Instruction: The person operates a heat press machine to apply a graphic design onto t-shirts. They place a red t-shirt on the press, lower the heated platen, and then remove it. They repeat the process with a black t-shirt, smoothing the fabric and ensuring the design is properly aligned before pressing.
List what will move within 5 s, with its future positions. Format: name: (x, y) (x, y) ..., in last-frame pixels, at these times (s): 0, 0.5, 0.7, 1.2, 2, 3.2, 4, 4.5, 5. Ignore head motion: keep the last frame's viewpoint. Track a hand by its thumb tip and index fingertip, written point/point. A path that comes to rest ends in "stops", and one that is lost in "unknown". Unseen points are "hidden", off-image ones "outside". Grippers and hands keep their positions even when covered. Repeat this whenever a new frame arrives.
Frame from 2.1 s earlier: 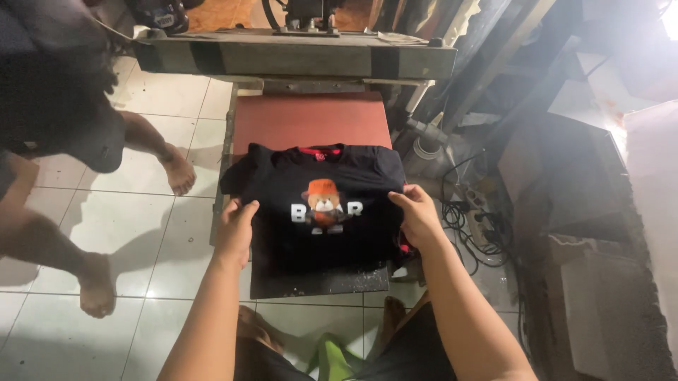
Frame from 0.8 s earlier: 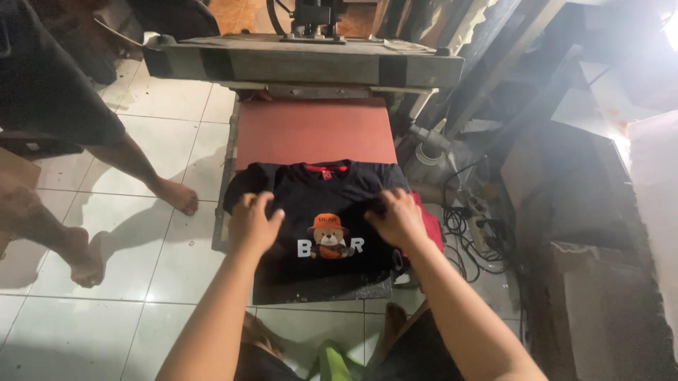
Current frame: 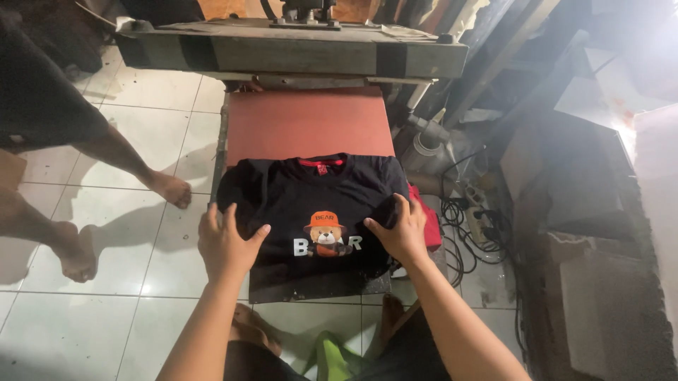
black t-shirt with bear print: (323, 224) (323, 224) (322, 225) (323, 225) (324, 217) (321, 206) (314, 182) stops
left hand: (266, 226)/(234, 206) (267, 227)/(231, 209) (266, 228)/(230, 210) (269, 192)/(257, 171) (221, 170)/(222, 166) (214, 185)/(221, 190) (257, 213)/(242, 203) (296, 228)/(288, 207) (307, 199)/(289, 162)
right hand: (367, 223)/(394, 195) (369, 223)/(396, 200) (369, 226)/(396, 204) (374, 190)/(379, 175) (407, 156)/(407, 150) (410, 190)/(419, 174) (381, 209)/(390, 189) (353, 223)/(358, 199) (348, 195)/(357, 161)

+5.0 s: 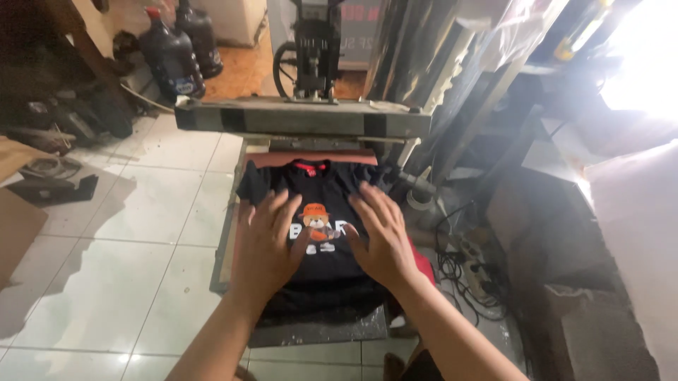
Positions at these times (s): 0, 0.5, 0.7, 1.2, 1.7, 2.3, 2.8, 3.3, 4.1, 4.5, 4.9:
heat press handle wrapped in navy cloth: hidden outside outside outside outside outside outside (315, 141) (320, 211) (321, 210) (315, 197)
left hand: (311, 232)/(297, 201) (312, 139)/(296, 95) (312, 79)/(297, 36) outside outside outside outside (301, 164)/(286, 116) (300, 260)/(301, 224) (297, 256)/(302, 225) (297, 246)/(299, 213)
right hand: (345, 228)/(352, 199) (338, 132)/(350, 89) (339, 69)/(350, 27) outside outside outside outside (320, 180)/(321, 138) (327, 251)/(324, 233) (328, 252)/(323, 237) (325, 253)/(319, 223)

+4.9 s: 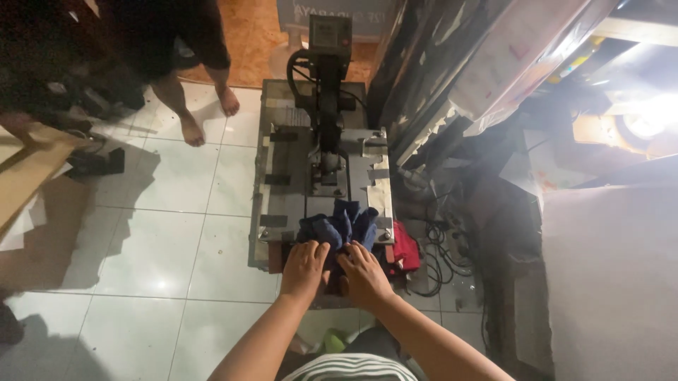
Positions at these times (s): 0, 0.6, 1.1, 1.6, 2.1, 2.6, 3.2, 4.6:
black t-shirt with bear print: (363, 247) (363, 247) (363, 247) (363, 247) (363, 247) (363, 247) (346, 268) (349, 297)
heat press handle wrapped in navy cloth: (336, 233) (343, 188) (356, 67) (363, 5) outside outside hidden hidden
left hand: (324, 269)/(326, 250) (338, 228)/(331, 187) (362, 80)/(342, 16) (373, 9)/outside (346, 61)/(335, 4) (307, 262)/(311, 253) (298, 254)/(289, 244) (297, 253)/(289, 252)
right hand: (344, 279)/(340, 259) (350, 228)/(351, 191) (367, 79)/(367, 19) (374, 5)/outside (384, 57)/(396, 12) (362, 240)/(355, 232) (358, 256)/(363, 240) (378, 251)/(385, 247)

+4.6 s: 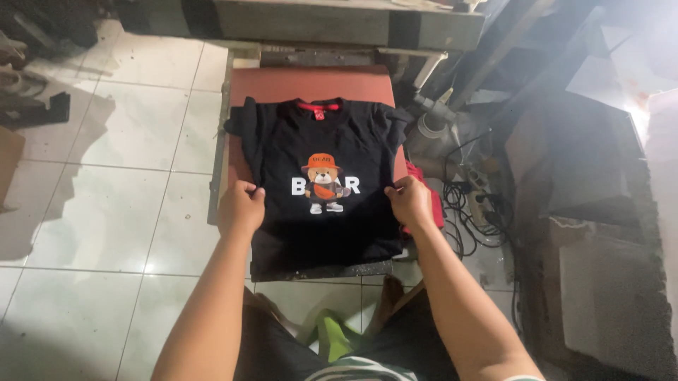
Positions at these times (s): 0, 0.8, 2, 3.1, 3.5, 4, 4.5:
black t-shirt with bear print: (324, 188) (324, 191) (329, 192) (317, 163) (320, 175) stops
left hand: (263, 190)/(252, 190) (257, 156)/(241, 158) (217, 153)/(213, 154) (260, 213)/(246, 214) (255, 222)/(236, 218) (285, 205)/(275, 197) (283, 154)/(273, 131)
right hand: (387, 192)/(397, 187) (392, 162)/(403, 162) (436, 182)/(440, 169) (386, 203)/(398, 202) (396, 220)/(405, 217) (362, 196)/(374, 174) (351, 151)/(366, 125)

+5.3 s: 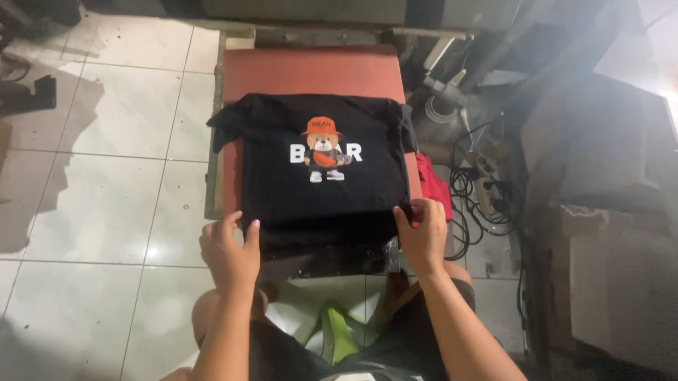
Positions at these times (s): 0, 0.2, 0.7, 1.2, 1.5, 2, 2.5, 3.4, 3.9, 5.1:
left hand: (258, 225)/(243, 216) (257, 231)/(236, 223) (249, 227)/(241, 222) (256, 211)/(240, 214) (256, 226)/(239, 218) (291, 219)/(282, 190) (293, 168)/(269, 124) (308, 64)/outside unknown
right hand: (394, 211)/(410, 207) (396, 219)/(411, 214) (408, 216)/(410, 209) (413, 203)/(417, 195) (411, 216)/(417, 204) (374, 210)/(387, 181) (378, 170)/(402, 133) (378, 42)/outside unknown

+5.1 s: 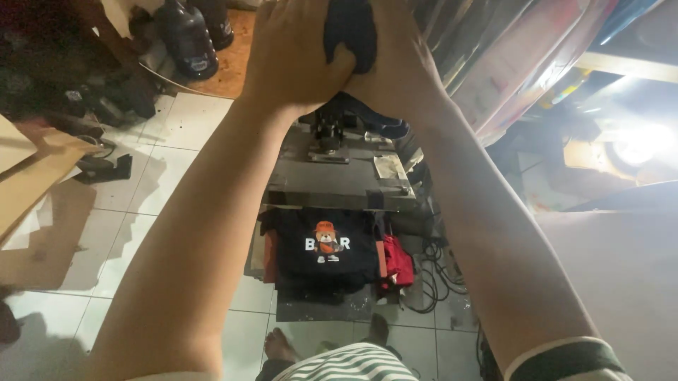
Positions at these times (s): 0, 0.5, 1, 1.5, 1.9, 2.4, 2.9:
heat press handle wrapped in navy cloth: (351, 37) (336, 179) (330, 238) (330, 245) stops
left hand: (340, 53)/(332, 8) (326, 204)/(323, 173) (316, 270)/(311, 257) (316, 277)/(316, 270) (310, 269)/(317, 272) (318, 261)/(315, 273) (318, 262)/(311, 274)
right hand: (344, 62)/outside (345, 211)/(344, 164) (341, 267)/(334, 253) (332, 269)/(328, 271) (338, 267)/(332, 268) (338, 269)/(333, 271) (333, 270)/(331, 271)

